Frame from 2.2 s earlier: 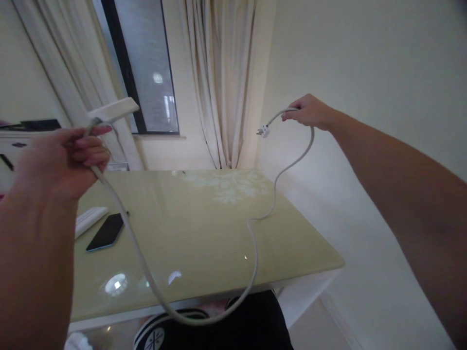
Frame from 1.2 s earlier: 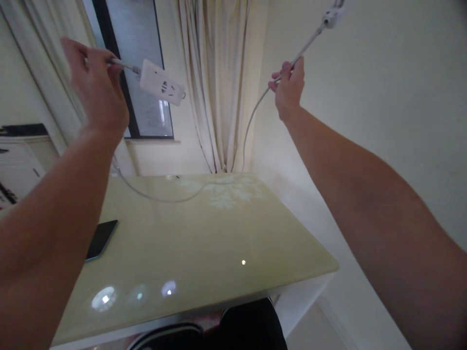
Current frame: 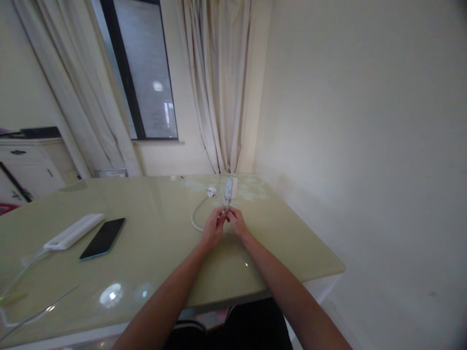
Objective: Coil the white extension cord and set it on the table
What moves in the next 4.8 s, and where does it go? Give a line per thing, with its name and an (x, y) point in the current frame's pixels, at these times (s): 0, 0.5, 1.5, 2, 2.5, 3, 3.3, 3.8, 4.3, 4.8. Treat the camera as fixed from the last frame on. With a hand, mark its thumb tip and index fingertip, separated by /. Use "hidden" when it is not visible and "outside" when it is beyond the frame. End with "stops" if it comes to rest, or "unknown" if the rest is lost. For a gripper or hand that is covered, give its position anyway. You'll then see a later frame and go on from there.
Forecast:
white extension cord: (216, 193) (215, 197) (216, 203) (218, 206) (216, 206) (213, 213) (208, 205) (230, 208) (219, 223) (223, 215)
left hand: (224, 215)/(227, 211) (227, 216)/(226, 214) (216, 209)/(215, 208) (227, 219)/(223, 216) (210, 206)/(215, 207) (203, 205)/(208, 211) (183, 197)/(186, 204) (97, 195)/(98, 200) (164, 177)/(166, 174) (218, 206)/(219, 208)
right hand: (225, 209)/(220, 215) (226, 208)/(217, 215) (231, 206)/(228, 205) (225, 219)/(220, 207) (218, 222)/(218, 222) (217, 225)/(211, 224) (223, 212)/(218, 210) (329, 192)/(325, 190) (274, 179)/(274, 181) (219, 213)/(213, 213)

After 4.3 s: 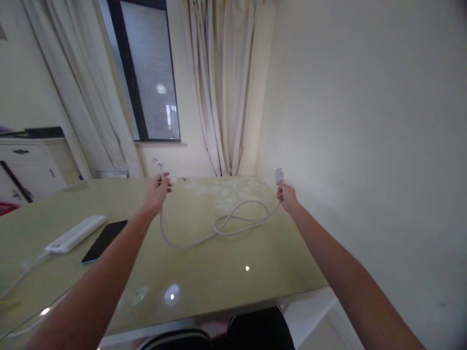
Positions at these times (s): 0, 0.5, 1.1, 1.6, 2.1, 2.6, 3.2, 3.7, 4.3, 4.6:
left hand: (168, 179)/(170, 176) (222, 209)/(223, 211) (230, 214)/(232, 210) (232, 217)/(231, 216) (222, 210)/(218, 213) (221, 212)/(223, 214) (216, 209)/(218, 210) (219, 207)/(210, 208) (225, 215)/(217, 217) (222, 213)/(214, 215)
right hand: (278, 183)/(279, 184) (223, 216)/(217, 215) (231, 205)/(228, 217) (237, 204)/(227, 224) (217, 227)/(220, 201) (230, 220)/(220, 213) (228, 220)/(223, 214) (226, 218)/(225, 212) (233, 209)/(237, 213) (225, 214)/(223, 218)

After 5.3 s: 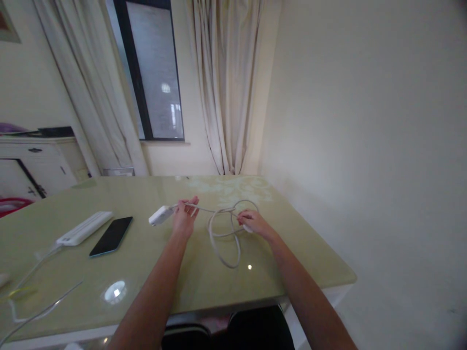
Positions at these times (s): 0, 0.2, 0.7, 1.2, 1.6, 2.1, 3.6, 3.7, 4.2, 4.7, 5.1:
white extension cord: (226, 224) (227, 206) (220, 203) (222, 214) (225, 214) (224, 214) (226, 225) (226, 223) (239, 218) (228, 216) (226, 216)
left hand: (182, 200)/(187, 203) (138, 197)/(147, 196) (197, 188)/(202, 194) (205, 206)/(206, 203) (220, 217)/(222, 204) (220, 212)/(220, 208) (226, 225)/(228, 222) (227, 226)/(229, 222) (221, 211)/(225, 215) (218, 206)/(221, 209) (216, 207)/(210, 210)
right hand: (236, 218)/(238, 225) (269, 211)/(270, 216) (248, 187)/(246, 192) (236, 207)/(234, 206) (227, 217)/(222, 211) (229, 214)/(240, 196) (228, 218)/(228, 212) (229, 215)/(228, 215) (262, 203)/(260, 205) (224, 224)/(227, 214) (222, 224)/(226, 216)

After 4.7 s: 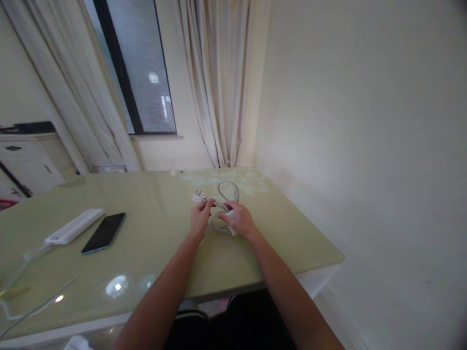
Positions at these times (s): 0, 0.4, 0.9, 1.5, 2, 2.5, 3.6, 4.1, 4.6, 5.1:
left hand: (212, 199)/(215, 201) (210, 200)/(204, 203) (210, 206)/(212, 197) (213, 208)/(217, 202) (218, 205)/(217, 202) (221, 208)/(226, 207) (218, 210)/(219, 207) (210, 207)/(213, 205) (200, 204)/(205, 198) (209, 202)/(210, 201)
right hand: (219, 215)/(222, 205) (217, 216)/(221, 207) (218, 217)/(222, 211) (227, 207)/(225, 210) (231, 202)/(228, 207) (232, 202)/(230, 208) (230, 205)/(230, 210) (230, 205)/(230, 211) (235, 196)/(235, 202) (225, 205)/(228, 208)

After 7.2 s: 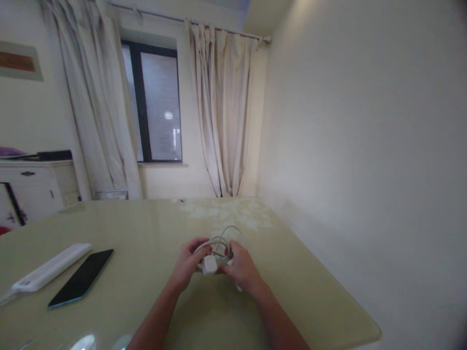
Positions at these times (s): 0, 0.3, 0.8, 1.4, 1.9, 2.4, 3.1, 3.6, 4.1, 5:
white extension cord: (218, 253) (220, 254) (224, 254) (222, 256) (216, 254) (204, 264) (211, 276) (229, 291) (231, 243) (208, 242)
left hand: (212, 245)/(211, 242) (217, 258)/(216, 258) (222, 257)/(220, 259) (217, 271)/(229, 265) (212, 243)/(216, 250) (173, 234)/(177, 243) (156, 229)/(159, 241) (182, 225)/(183, 242) (171, 220)/(178, 235) (205, 250)/(204, 252)
right hand: (217, 269)/(225, 255) (220, 260)/(229, 255) (225, 251)/(230, 252) (228, 252)/(228, 253) (222, 254)/(221, 254) (217, 260)/(217, 257) (245, 238)/(247, 242) (239, 252)/(248, 252) (247, 218)/(253, 216) (209, 250)/(207, 246)

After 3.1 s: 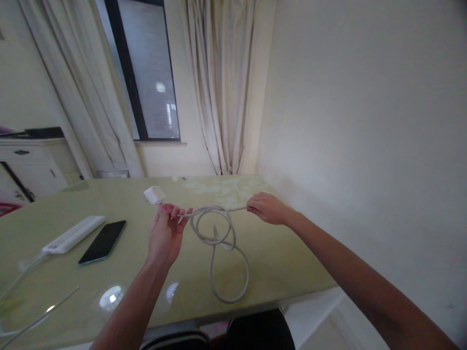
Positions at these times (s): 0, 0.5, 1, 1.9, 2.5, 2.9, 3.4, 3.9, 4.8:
white extension cord: (217, 239) (233, 250) (234, 213) (212, 213) (209, 212) (208, 214) (197, 215) (181, 209) (155, 211)
left hand: (165, 200)/(169, 211) (189, 197)/(191, 212) (178, 191)/(186, 205) (210, 220)/(209, 221) (205, 220)/(195, 215) (203, 223)/(196, 224) (204, 225)/(193, 201) (191, 208)/(177, 200) (174, 214)/(165, 209)
right hand: (247, 209)/(248, 213) (242, 221)/(249, 220) (249, 192)/(254, 190) (213, 220)/(211, 217) (224, 223)/(231, 210) (227, 212)/(233, 206) (219, 224)/(217, 217) (218, 227)/(217, 212) (219, 223)/(217, 220)

